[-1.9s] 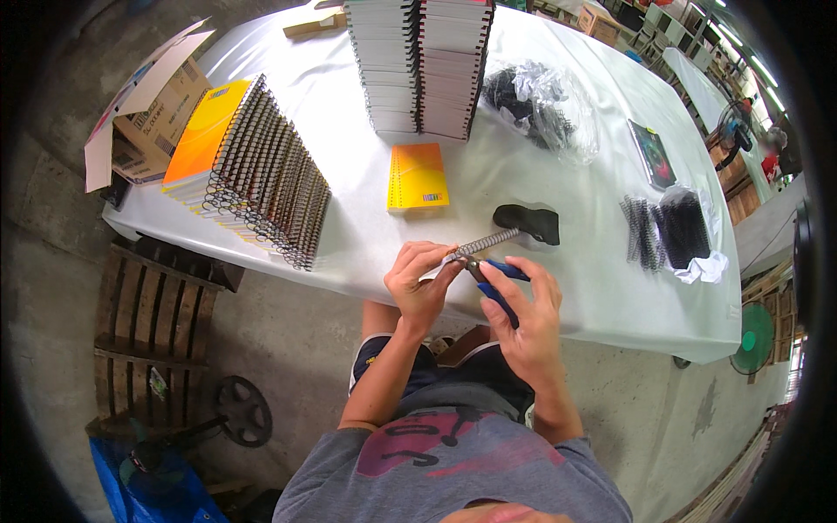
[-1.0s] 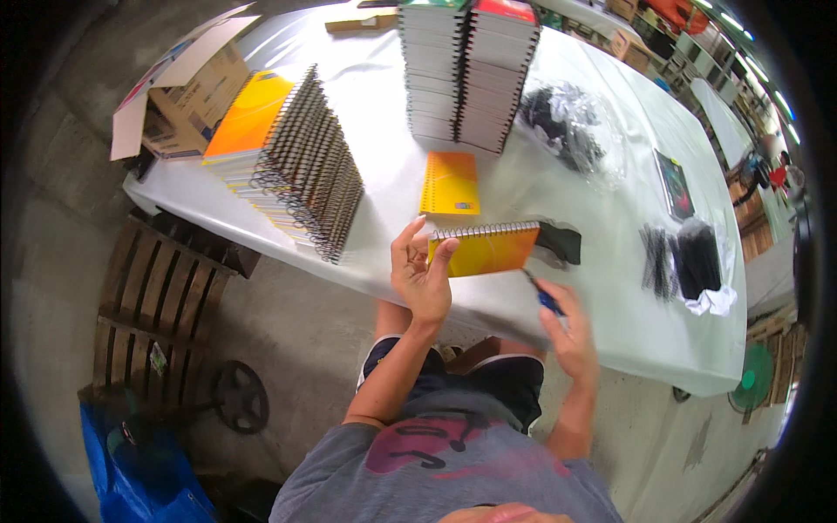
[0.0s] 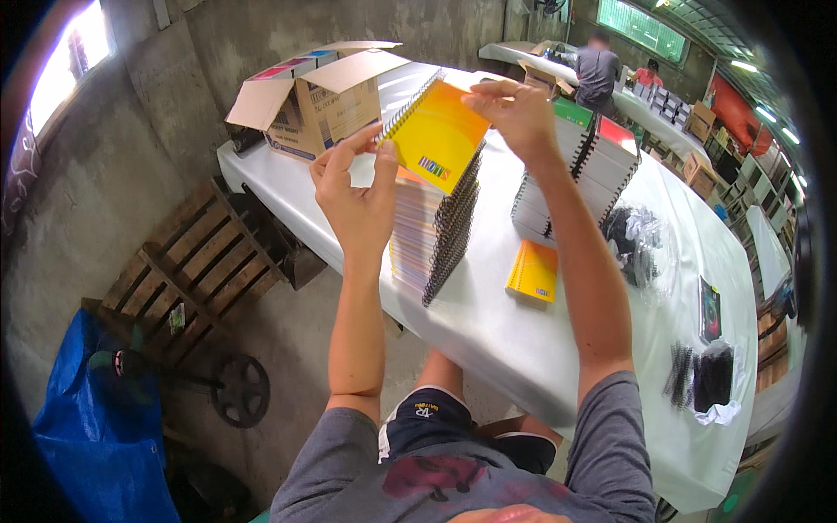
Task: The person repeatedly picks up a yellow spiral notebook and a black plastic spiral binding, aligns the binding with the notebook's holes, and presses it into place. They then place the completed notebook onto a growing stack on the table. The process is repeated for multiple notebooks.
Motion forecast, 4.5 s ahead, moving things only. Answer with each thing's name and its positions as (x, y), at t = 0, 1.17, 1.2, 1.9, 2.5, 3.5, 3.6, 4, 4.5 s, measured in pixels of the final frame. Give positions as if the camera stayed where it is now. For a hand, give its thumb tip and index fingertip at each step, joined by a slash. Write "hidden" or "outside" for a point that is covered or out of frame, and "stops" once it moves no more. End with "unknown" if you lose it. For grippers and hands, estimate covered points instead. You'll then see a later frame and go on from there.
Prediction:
yellow spiral notebook: (437, 133) (424, 154) (425, 152) (409, 150) stops
yellow spiral notebook: (535, 271) (535, 271) (535, 271) (564, 269) (545, 330) (547, 335) (544, 333) (544, 329) (544, 326)
black spiral binding coil: hidden hidden hidden hidden hidden (612, 355) (597, 360) (584, 356) (577, 355)
left hand: (393, 152)/(381, 137) (379, 169)/(380, 148) (378, 168)/(377, 145) (499, 308)/(481, 267) (524, 324)/(533, 321) (555, 351)/(538, 329) (554, 351)/(540, 328) (556, 351)/(543, 327) (563, 353)/(544, 325)
right hand: (468, 105)/(474, 94) (461, 118)/(452, 126) (462, 118)/(454, 124) (550, 291)/(591, 260) (666, 364)/(690, 354) (605, 355)/(600, 342) (587, 358)/(584, 343) (570, 355)/(572, 343) (571, 348)/(565, 339)

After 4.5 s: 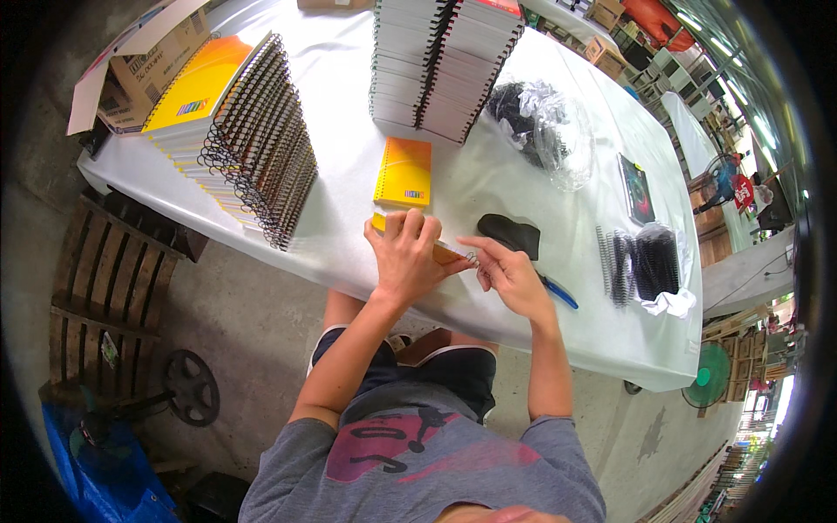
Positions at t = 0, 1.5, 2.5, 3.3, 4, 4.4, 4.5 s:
yellow spiral notebook: (425, 245) (425, 254) (422, 252) (429, 273) stops
black rubber pad: (510, 235) (493, 269) (475, 265) (454, 254) (436, 250) (440, 255) (433, 246)
black spiral binding coil: (484, 264) (489, 297) (489, 288) (480, 291) (469, 289) (460, 284) (460, 282)
left hand: (467, 262)/(434, 234) (455, 281)/(425, 247) (453, 278)/(425, 247) (430, 267)/(412, 246) (434, 269)/(408, 246) (437, 273)/(406, 240) (437, 274)/(404, 234)
right hand: (473, 258)/(464, 246) (481, 260)/(472, 260) (473, 256)/(462, 248) (460, 258)/(447, 249) (446, 250)/(434, 238) (442, 249)/(429, 240) (439, 247)/(428, 238)

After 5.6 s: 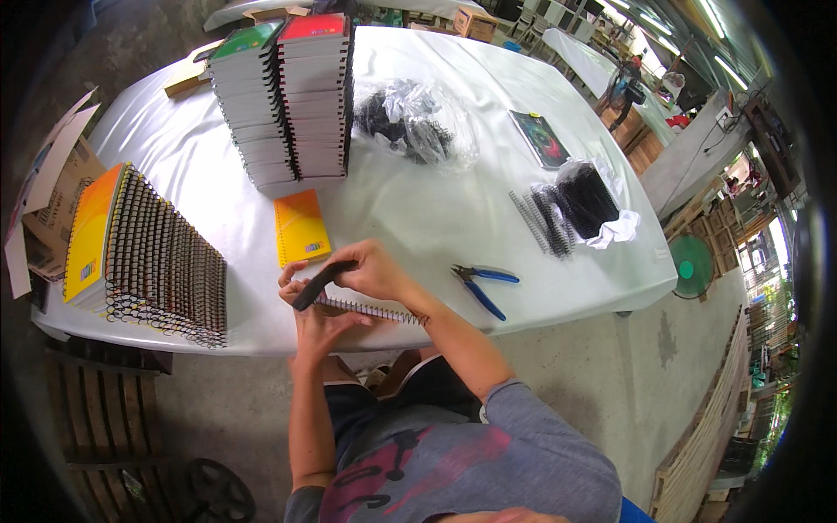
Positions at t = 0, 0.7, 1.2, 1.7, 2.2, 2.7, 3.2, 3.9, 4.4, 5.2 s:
yellow spiral notebook: (343, 311) (364, 294) (348, 281) (343, 282) (323, 276) (317, 288) (307, 305) (84, 202) (82, 237) (83, 242)
blue-handled pliers: (480, 282) (480, 282) (468, 284) (356, 320) (349, 334) (416, 299) (447, 304) stops
black rubber pad: (320, 284) (435, 218) (429, 226) stops
black spiral binding coil: (366, 310) (370, 278) (350, 268) (349, 271) (339, 269) (317, 265) (307, 270) (137, 264) (62, 261) (103, 223)
left hand: (370, 324)/(317, 278) (333, 289)/(327, 278) (333, 288)/(320, 278) (337, 298)/(326, 284) (328, 305)/(321, 294) (286, 292)/(265, 279) (238, 350)/(222, 326) (94, 279)/(73, 262) (93, 272)/(75, 253) (96, 438)/(75, 418)
right hand: (330, 284)/(321, 278) (463, 230)/(456, 200) (475, 292)/(473, 266) (377, 335)/(360, 310) (367, 339)/(349, 317) (419, 313)/(411, 289) (366, 274)/(383, 205) (53, 186)/(20, 198) (118, 112)/(123, 106) (313, 208)/(334, 156)

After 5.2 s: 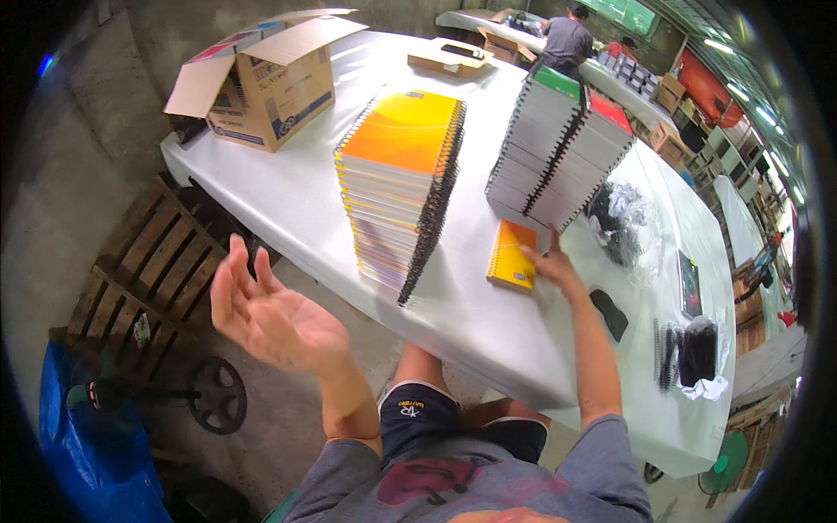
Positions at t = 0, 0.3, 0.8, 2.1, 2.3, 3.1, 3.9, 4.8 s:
yellow spiral notebook: (513, 254) (527, 255) (560, 304) (526, 331) (527, 329) (525, 335) stops
black rubber pad: (609, 314) (609, 314) (609, 314) (609, 314) (609, 314) (609, 314) (572, 340) (586, 343)
black spiral binding coil: hidden hidden hidden (579, 343) (577, 345) (564, 356) (572, 372) (576, 368)
left hand: (260, 300)/(226, 258) (473, 350)/(445, 310) (532, 298)/(530, 280) (546, 343)/(536, 319) (546, 345)/(534, 324) (541, 355)/(530, 327) (541, 358)/(525, 338) (538, 351)/(520, 330)
right hand: (521, 244)/(554, 213) (519, 268)/(564, 223) (546, 339)/(611, 293) (566, 343)/(567, 331) (564, 349)/(563, 337) (566, 356)/(558, 346) (569, 345)/(564, 339) (563, 340)/(561, 333)

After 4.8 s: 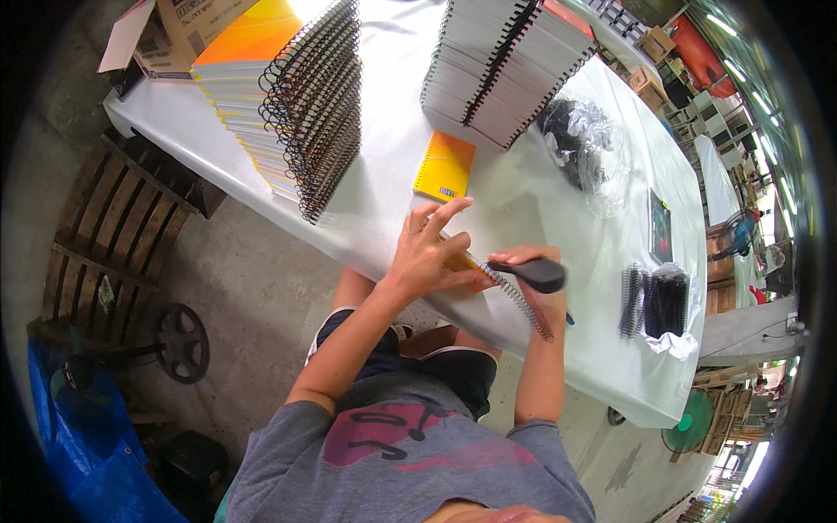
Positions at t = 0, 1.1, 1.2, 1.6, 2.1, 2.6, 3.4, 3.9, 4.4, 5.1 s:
yellow spiral notebook: (459, 263) (462, 267) (462, 263) (463, 264) (464, 266) (465, 263) (466, 245) (475, 243) (476, 245) (463, 243)
blue-handled pliers: (568, 316) (568, 316) (568, 316) (568, 316) (568, 316) (568, 316) (537, 302) (489, 281) (475, 285) (538, 297)
black rubber pad: (532, 273) (484, 247) (506, 253) (478, 238) (471, 236) (475, 233) (545, 240) stops
black spiral binding coil: (521, 301) (513, 287) (508, 286) (505, 281) (496, 278) (478, 267) (470, 227) (480, 237) (481, 237) (466, 219)
left hand: (477, 278)/(454, 252) (471, 270)/(447, 235) (471, 271)/(447, 238) (475, 274)/(439, 205) (474, 276)/(434, 210) (471, 273)/(435, 212) (442, 232)/(436, 222) (451, 252)/(443, 233) (448, 258)/(445, 241) (418, 224)/(393, 192)
right hand: (506, 266)/(502, 258) (493, 252)/(484, 242) (492, 250)/(484, 240) (484, 245)/(475, 236) (478, 240)/(466, 232) (469, 231)/(459, 219) (536, 309)/(559, 282) (477, 299)/(484, 268) (469, 296)/(471, 265) (528, 303)/(541, 280)

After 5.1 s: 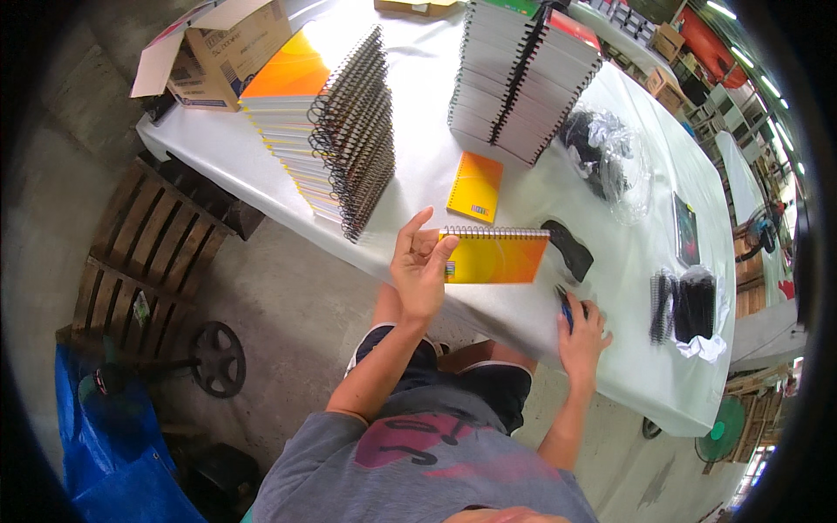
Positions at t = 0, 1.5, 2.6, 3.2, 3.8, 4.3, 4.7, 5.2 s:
yellow spiral notebook: (493, 256) (298, 57) (306, 56) stops
yellow spiral notebook: (475, 187) (475, 187) (477, 191) (514, 268) (502, 272) (491, 269) stops
blue-handled pliers: (568, 307) hidden (592, 314) stops
black spiral binding coil: (494, 233) (248, 52) (269, 40) hidden hidden hidden hidden hidden
black spiral binding coil: hidden hidden hidden hidden (650, 290) (623, 277) (549, 290) (552, 296)
left hand: (451, 240)/(427, 211) (267, 101)/(237, 72) (272, 120)/(243, 105) (513, 273)/(518, 273) (522, 306)/(509, 274) (519, 282)/(501, 268) (519, 288)/(500, 275) (523, 288)/(502, 270)
right hand: (559, 313)/(571, 290) (366, 12)/(363, 4) (481, 197)/(492, 151) (607, 283)/(630, 264) (661, 296)/(669, 274) (620, 284)/(620, 266) (541, 294)/(543, 280) (543, 294)/(540, 283)

